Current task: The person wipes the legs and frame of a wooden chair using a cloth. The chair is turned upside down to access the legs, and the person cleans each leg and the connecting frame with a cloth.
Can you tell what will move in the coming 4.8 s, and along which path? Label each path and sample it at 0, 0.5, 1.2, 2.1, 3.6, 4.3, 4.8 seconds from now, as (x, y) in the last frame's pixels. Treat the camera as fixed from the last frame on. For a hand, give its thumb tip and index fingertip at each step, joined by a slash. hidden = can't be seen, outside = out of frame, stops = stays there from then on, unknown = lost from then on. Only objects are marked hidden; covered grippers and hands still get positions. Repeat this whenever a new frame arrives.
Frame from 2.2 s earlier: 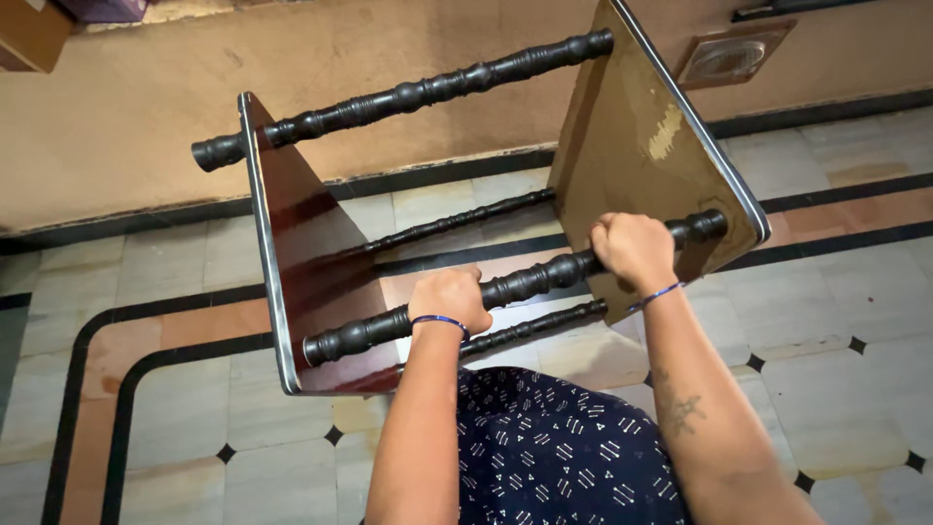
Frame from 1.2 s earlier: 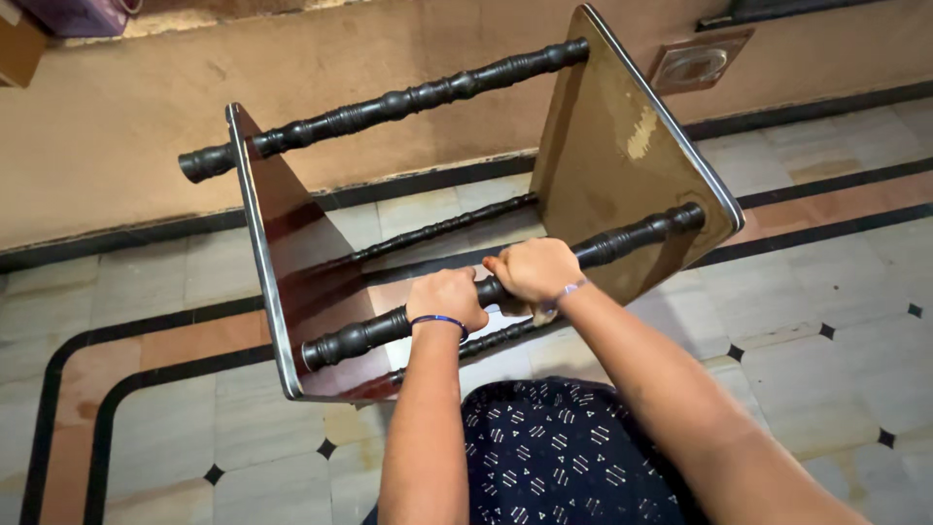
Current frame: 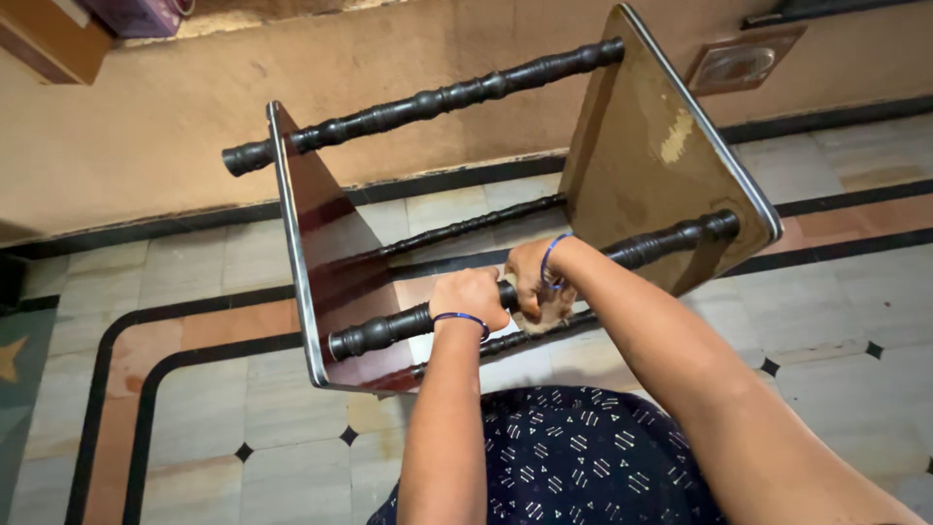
beige cloth: (542, 303) (513, 285) (558, 249) (576, 269) (603, 241) (576, 261) (571, 261)
right hand: (535, 320)/(522, 304) (518, 289)/(506, 271) (596, 258)/(570, 246) (592, 278)/(603, 253) (616, 256)/(613, 236) (577, 283)/(576, 253) (582, 286)/(571, 262)

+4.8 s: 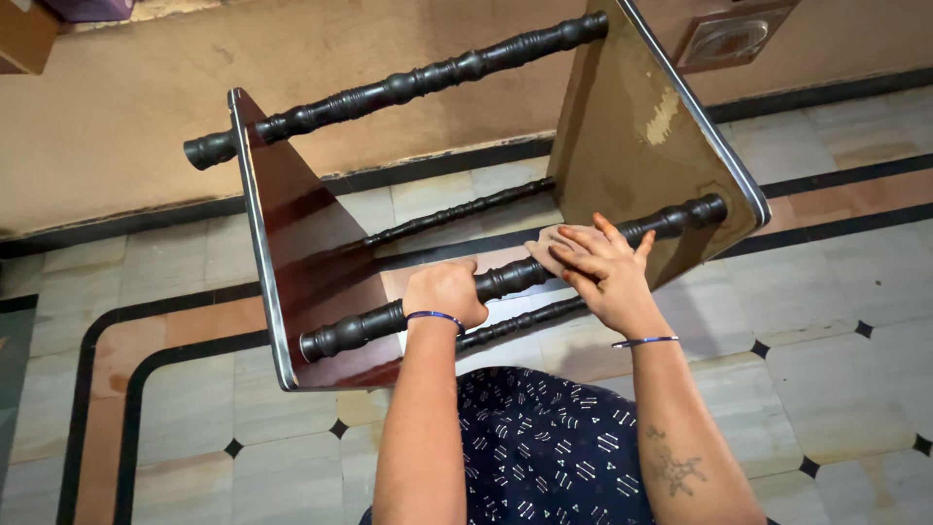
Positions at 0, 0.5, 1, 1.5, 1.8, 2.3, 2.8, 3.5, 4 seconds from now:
wooden stool with black turned legs: (469, 197) (468, 197) (469, 200) (472, 197) (473, 197) (475, 198) (482, 195) (487, 190) (478, 201)
beige cloth: (554, 249) (556, 237) (557, 244) (601, 223) (630, 220) (674, 254) (642, 222) (590, 290) (646, 218)
right hand: (565, 275)/(553, 251) (561, 245)/(563, 233) (549, 281)/(553, 255) (579, 228)/(591, 224) (623, 220)/(641, 212) (704, 249)/(693, 231) (714, 223)/(641, 200) (598, 244)/(589, 258) (599, 231)/(604, 213)

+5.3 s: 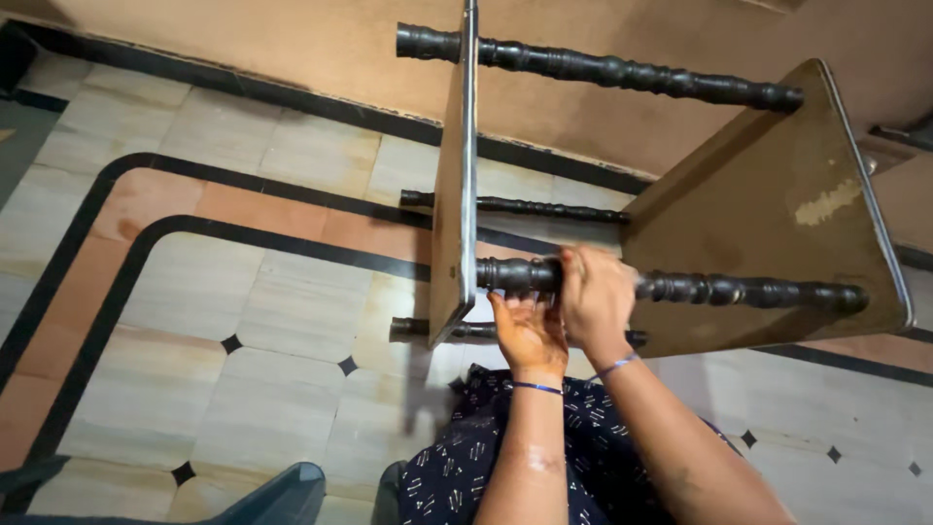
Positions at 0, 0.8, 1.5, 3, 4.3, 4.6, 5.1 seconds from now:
wooden stool with black turned legs: (620, 226) (618, 220) (616, 209) (623, 212) (623, 209) (619, 207) (608, 201)
beige cloth: (586, 260) (517, 257) (487, 255) (536, 276) (624, 300) (736, 308) (749, 302)
left hand: (487, 296)/(522, 275) (472, 302)/(498, 261) (469, 313)/(478, 296) (464, 302)/(500, 275) (499, 303)/(529, 291) (502, 300)/(533, 291) (506, 305)/(543, 297)
right hand: (569, 255)/(564, 256) (476, 310)/(476, 248) (502, 297)/(483, 294) (524, 335)/(500, 302) (644, 319)/(635, 297) (753, 330)/(754, 325) (752, 322)/(762, 331)

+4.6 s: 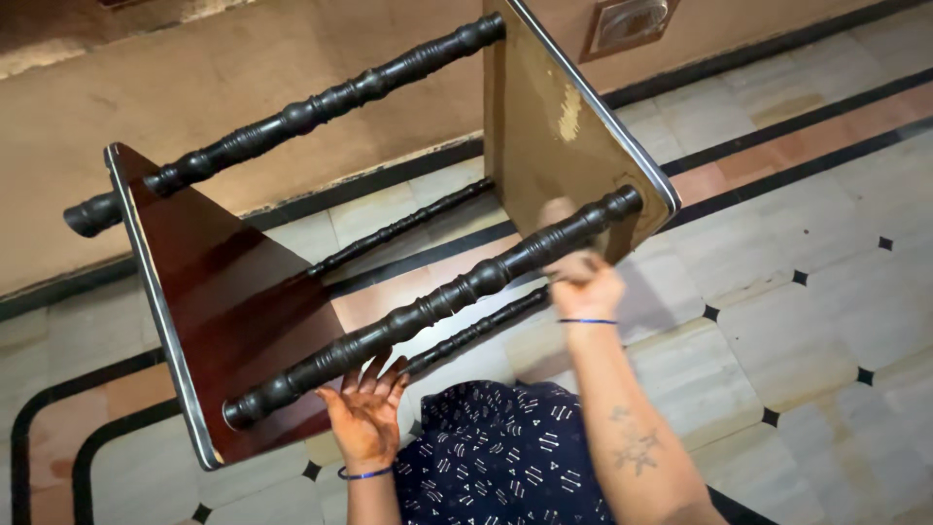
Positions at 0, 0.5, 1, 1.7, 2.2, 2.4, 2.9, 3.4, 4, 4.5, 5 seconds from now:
wooden stool with black turned legs: (391, 230) (385, 227) (392, 240) (385, 248) (373, 261) (357, 268) (340, 279) (349, 271) (357, 259) stops
beige cloth: (566, 245) (564, 239) (457, 291) (333, 406) (316, 421) (301, 333) (236, 394) (348, 320) (338, 332) (319, 337) (321, 335)
left hand: (313, 388)/(363, 347) (336, 380)/(380, 343) (352, 366)/(384, 335) (324, 399)/(328, 378) (321, 390)/(338, 355) (297, 391)/(321, 342) (286, 395)/(282, 358) (288, 395)/(308, 344) (325, 381)/(333, 355) (359, 387)/(328, 368) (343, 377)/(338, 367)
right hand: (589, 256)/(587, 252) (575, 255)/(586, 259) (474, 315)/(457, 280) (346, 400)/(334, 402) (326, 421)/(315, 400) (310, 365)/(294, 334) (265, 442)/(233, 433) (382, 352)/(350, 341) (354, 337)/(340, 324) (336, 346)/(322, 335) (336, 343)/(323, 334)

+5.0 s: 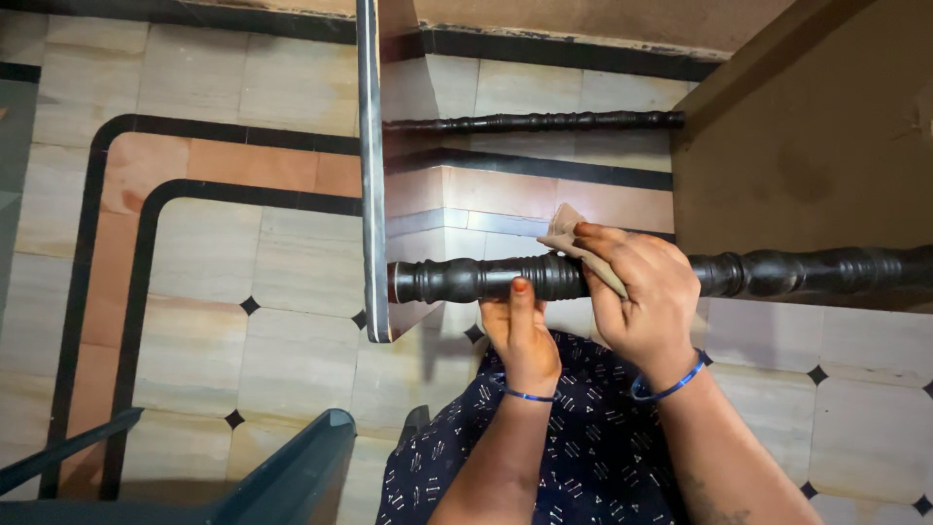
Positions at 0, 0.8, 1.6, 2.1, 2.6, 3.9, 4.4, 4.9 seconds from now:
wooden stool with black turned legs: (598, 153) (600, 151) (600, 149) (597, 149) (595, 150) (608, 157) (629, 161) (626, 190)
beige cloth: (574, 242) (559, 250) (565, 245) (555, 270) (554, 245) (689, 278) (672, 275) (672, 299)
left hand: (520, 283)/(509, 266) (517, 282)/(508, 258) (495, 283)/(503, 256) (483, 290)/(500, 263) (476, 293)/(499, 262) (467, 296)/(502, 256) (475, 272)/(508, 275) (476, 285)/(501, 298)
right hand: (589, 261)/(580, 243) (572, 281)/(563, 261) (569, 272)/(562, 252) (573, 323)/(554, 311) (554, 272)/(545, 247) (678, 283)/(674, 243) (662, 280)/(659, 266) (670, 303)/(659, 293)

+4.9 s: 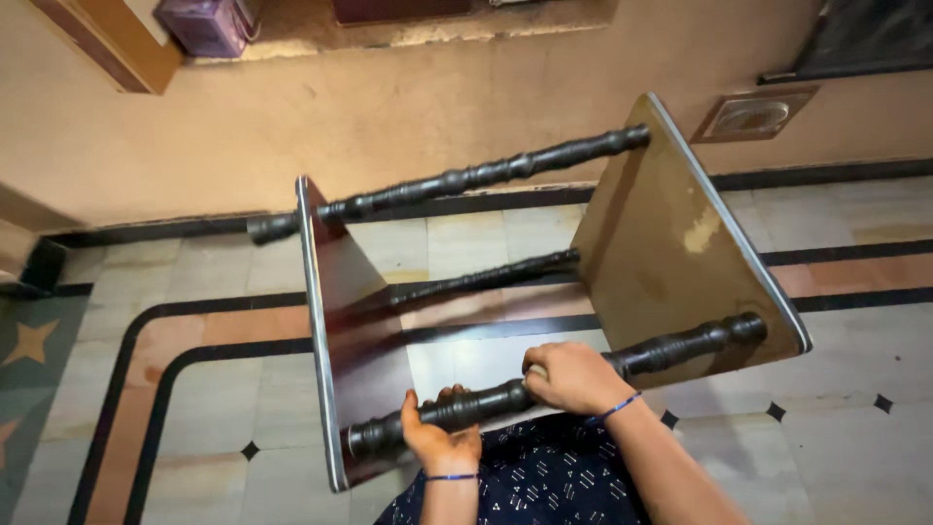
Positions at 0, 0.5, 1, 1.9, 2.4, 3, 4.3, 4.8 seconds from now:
wooden stool with black turned legs: (513, 299) (503, 310) (517, 320) stops
beige cloth: (536, 375) (531, 374) (514, 319) (503, 259) (492, 266) (496, 247) (469, 240) (333, 240)
left hand: (406, 394)/(428, 401) (409, 408)/(438, 408) (426, 376)/(419, 356) (463, 251)/(482, 248) (474, 250)/(474, 240) (459, 254)/(453, 243) (401, 267)/(399, 265) (373, 303)/(379, 292)
right hand: (531, 378)/(531, 372) (531, 372)/(531, 377) (508, 323)/(499, 316) (513, 223)/(502, 221) (501, 244)/(493, 242) (526, 221)/(521, 228) (446, 258)/(424, 233) (352, 284)/(337, 259)

